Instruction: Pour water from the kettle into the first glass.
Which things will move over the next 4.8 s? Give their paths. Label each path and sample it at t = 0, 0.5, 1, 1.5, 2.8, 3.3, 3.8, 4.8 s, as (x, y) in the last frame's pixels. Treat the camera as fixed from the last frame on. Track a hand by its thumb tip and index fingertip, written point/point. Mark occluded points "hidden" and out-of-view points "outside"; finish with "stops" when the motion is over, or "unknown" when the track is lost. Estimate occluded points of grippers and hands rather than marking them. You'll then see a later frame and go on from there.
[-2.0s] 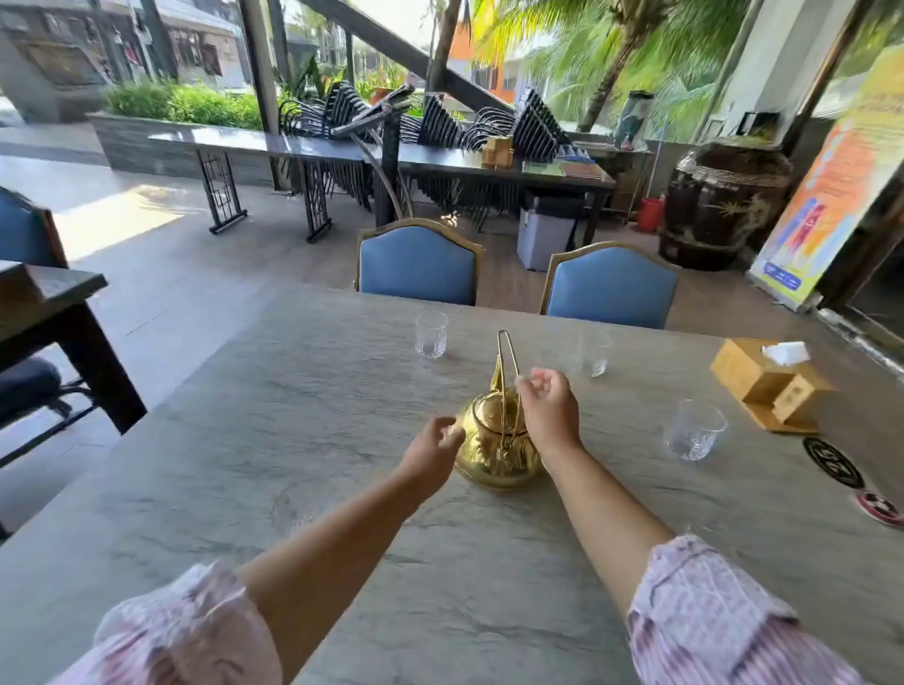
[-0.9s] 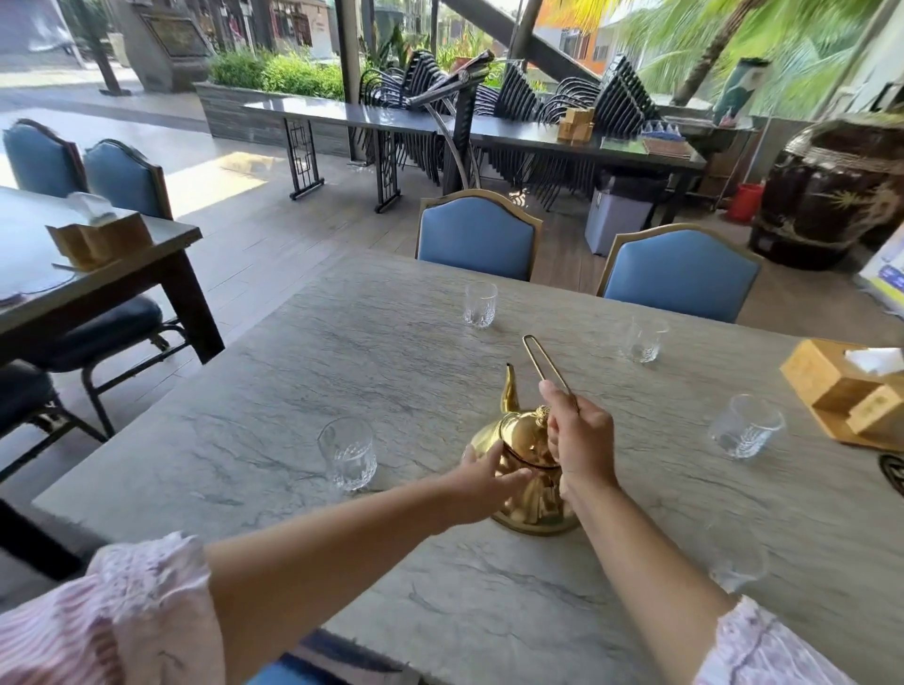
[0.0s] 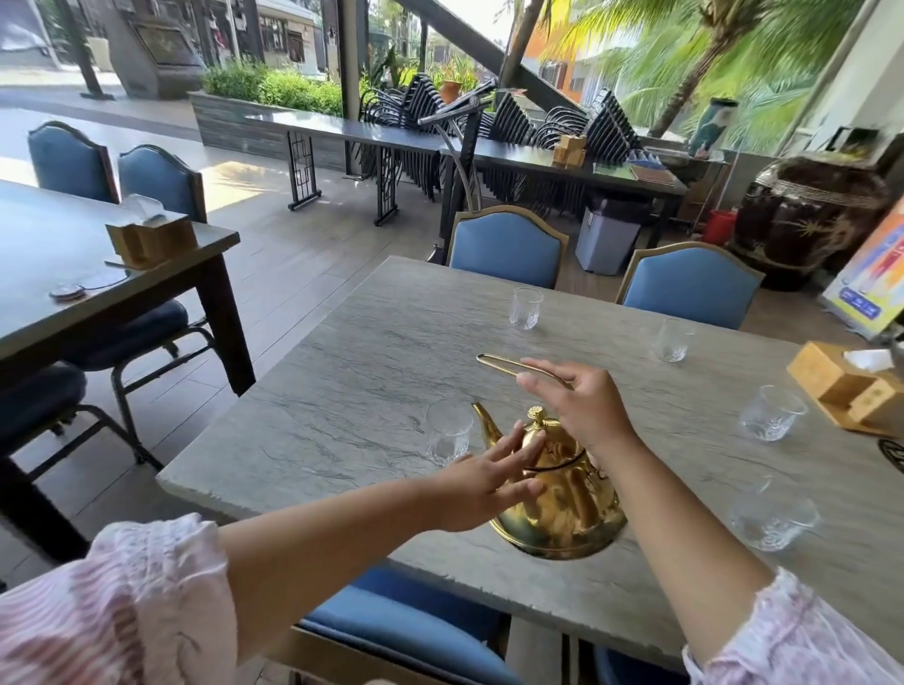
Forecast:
golden kettle: (555, 490) (549, 484) (556, 472) (564, 462) (561, 467) (536, 491) (506, 479) (96, 357)
left hand: (542, 486)/(548, 433) (521, 473)/(530, 429) (527, 450)/(542, 413) (537, 440)/(551, 402) (529, 445)/(544, 410) (522, 466)/(540, 436) (477, 443)/(495, 405) (95, 334)/(143, 314)
right hand: (520, 373)/(519, 356) (486, 369)/(488, 357) (486, 357)/(487, 345) (487, 349)/(488, 338) (487, 358)/(488, 348) (515, 380)/(550, 407) (493, 343)/(524, 378) (96, 245)/(104, 277)

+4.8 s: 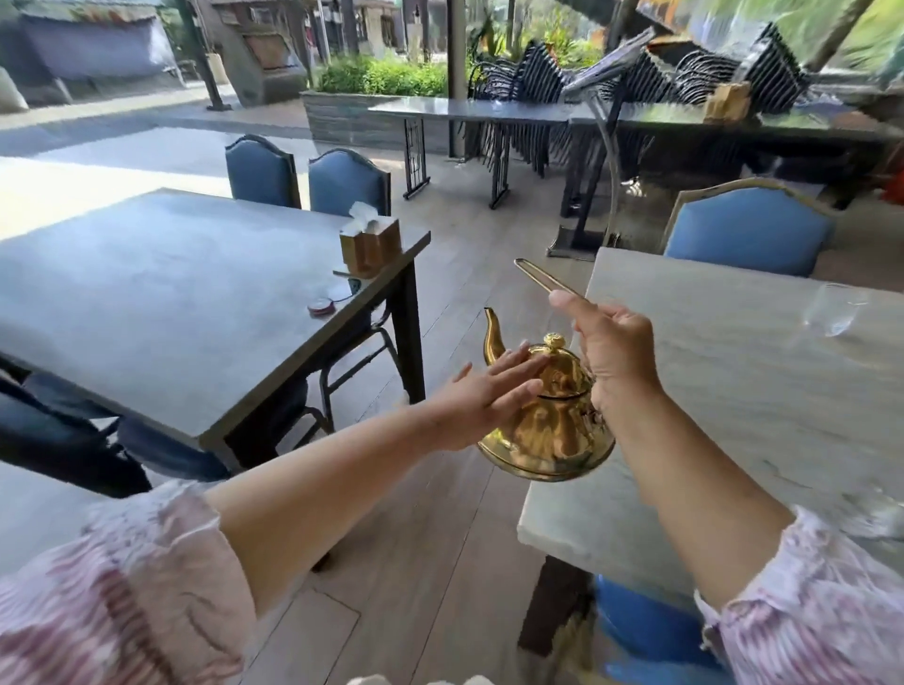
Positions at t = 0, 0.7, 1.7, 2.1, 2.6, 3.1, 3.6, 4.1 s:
golden kettle: (547, 415) (482, 293) (648, 246) (706, 257) (777, 251) (795, 254) (799, 247) (806, 232)
left hand: (537, 386)/(552, 355) (476, 287)/(503, 270) (639, 245)/(680, 242) (696, 256)/(743, 258) (761, 249)/(816, 254) (783, 239)/(837, 253) (790, 232)/(843, 248) (800, 217)/(850, 230)
right hand: (557, 284)/(581, 324) (506, 222)/(502, 244) (699, 202)/(682, 211) (769, 221)/(750, 232) (847, 207)/(867, 213) (864, 211)/(886, 223) (869, 201)/(888, 212) (874, 183)/(893, 190)

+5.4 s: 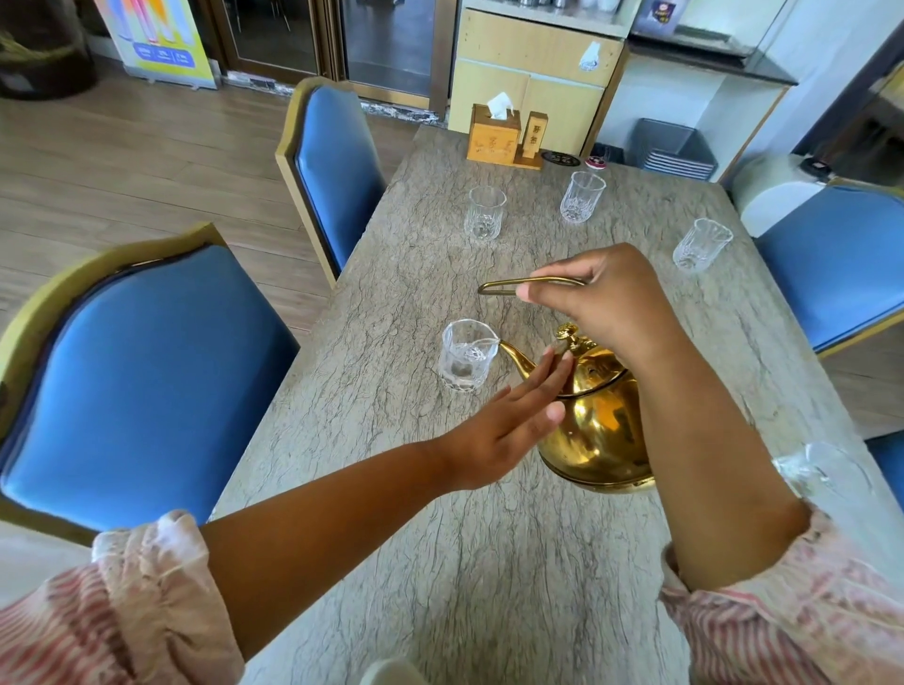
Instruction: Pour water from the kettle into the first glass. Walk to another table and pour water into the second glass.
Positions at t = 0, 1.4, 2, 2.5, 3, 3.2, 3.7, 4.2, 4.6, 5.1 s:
golden kettle: (596, 419) outside outside outside outside outside outside outside (81, 133) (167, 114)
left hand: (559, 404)/(565, 355) outside/(518, 598) outside outside outside outside outside outside/(60, 144) (94, 129)/(144, 140) (183, 108)/(217, 130)
right hand: (516, 280)/(524, 267) (531, 609)/(584, 637) outside outside outside outside outside (34, 97)/outside (106, 78)/(83, 99) (197, 71)/(152, 71)

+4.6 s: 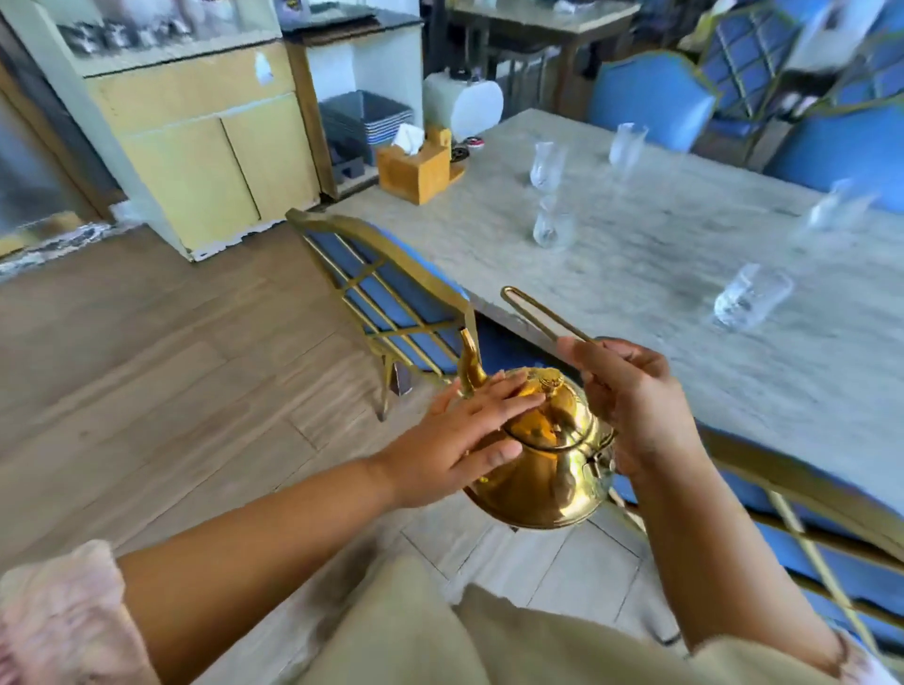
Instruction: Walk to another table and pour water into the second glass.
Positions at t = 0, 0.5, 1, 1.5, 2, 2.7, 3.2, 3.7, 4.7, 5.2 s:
golden kettle: (540, 452) (493, 348) (553, 274) (605, 222) (610, 209) (619, 191) (625, 187) (627, 177) (616, 194) (598, 206)
left hand: (523, 436)/(546, 389) (491, 326)/(534, 312) (548, 257)/(582, 245) (591, 216)/(612, 194) (597, 190)/(607, 182) (603, 173)/(613, 163) (607, 174)/(618, 155) (609, 162)/(621, 147) (601, 175)/(613, 166) (584, 201)/(603, 181)
right hand: (560, 343)/(612, 381) (552, 254)/(566, 289) (594, 184)/(601, 205) (604, 139)/(606, 142) (587, 135)/(588, 142) (582, 125)/(586, 133) (584, 121)/(587, 127) (583, 109)/(586, 115) (584, 123)/(588, 132) (596, 129)/(604, 134)

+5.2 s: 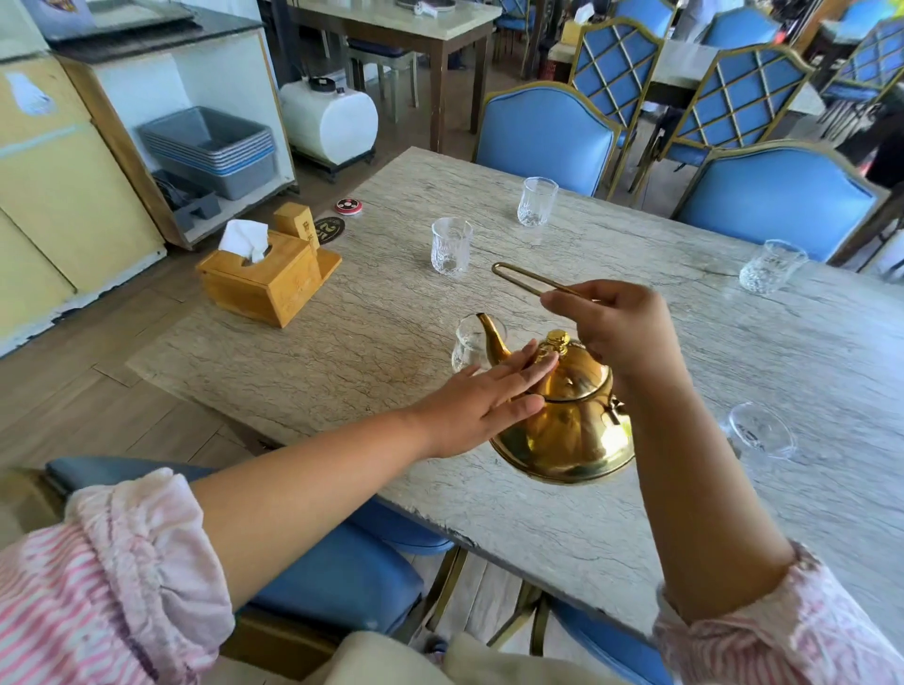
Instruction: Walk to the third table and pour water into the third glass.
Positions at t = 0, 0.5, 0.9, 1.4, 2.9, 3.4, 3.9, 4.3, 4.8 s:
golden kettle: (562, 412) (354, 407) (86, 369) outside (65, 125) (187, 93) (260, 88) (291, 89) (343, 99)
left hand: (537, 399)/(556, 352) (336, 391)/(361, 330) (34, 339)/(117, 291) outside (50, 107)/(112, 120) (187, 87)/(224, 98) (268, 91)/(286, 102) (303, 93)/(315, 103) (355, 93)/(365, 110)
right hand: (541, 292)/(554, 299) (317, 261)/(336, 280) outside/(85, 234) outside (87, 68)/(105, 78) (212, 50)/(213, 53) (272, 47)/(280, 59) (304, 49)/(309, 59) (370, 71)/(372, 72)

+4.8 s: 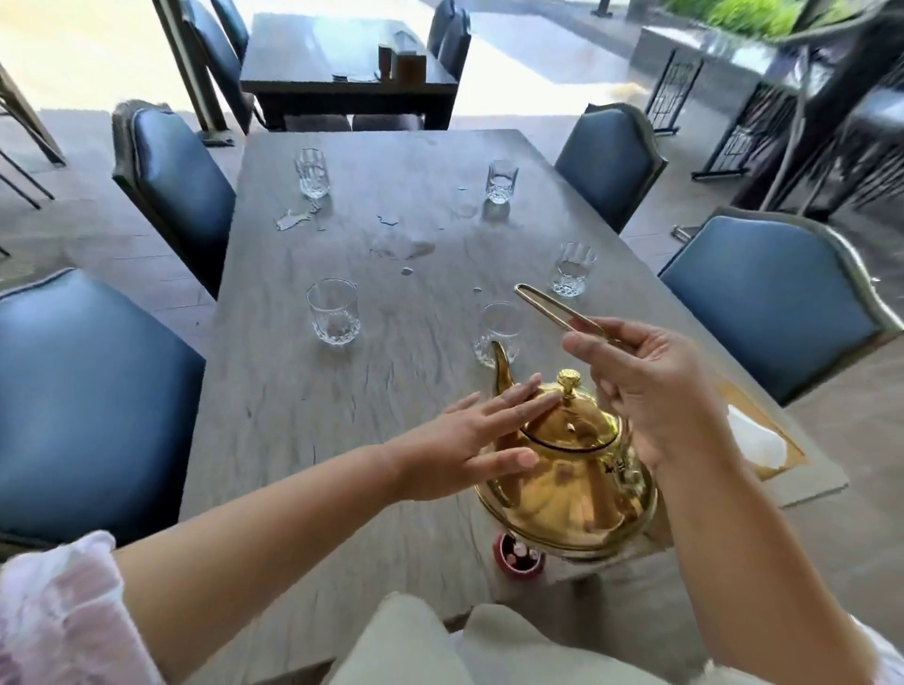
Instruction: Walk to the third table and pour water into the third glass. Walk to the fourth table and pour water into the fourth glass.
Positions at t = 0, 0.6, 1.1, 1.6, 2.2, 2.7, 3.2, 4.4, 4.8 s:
golden kettle: (566, 470) (551, 390) (558, 379) (567, 375) (588, 369) (608, 357) (613, 355) (559, 423) (470, 484)
left hand: (541, 449)/(563, 387) (525, 367)/(540, 326) (530, 352)/(542, 320) (539, 348)/(547, 318) (554, 346)/(559, 316) (571, 335)/(573, 306) (575, 331)/(578, 304) (543, 398)/(544, 352) (457, 468)/(468, 402)
right hand: (565, 341)/(570, 329) (528, 259)/(526, 272) (519, 257)/(522, 272) (520, 256)/(524, 270) (527, 251)/(532, 262) (537, 240)/(541, 254) (538, 240)/(541, 248) (556, 305)/(572, 331) (459, 361)/(482, 395)

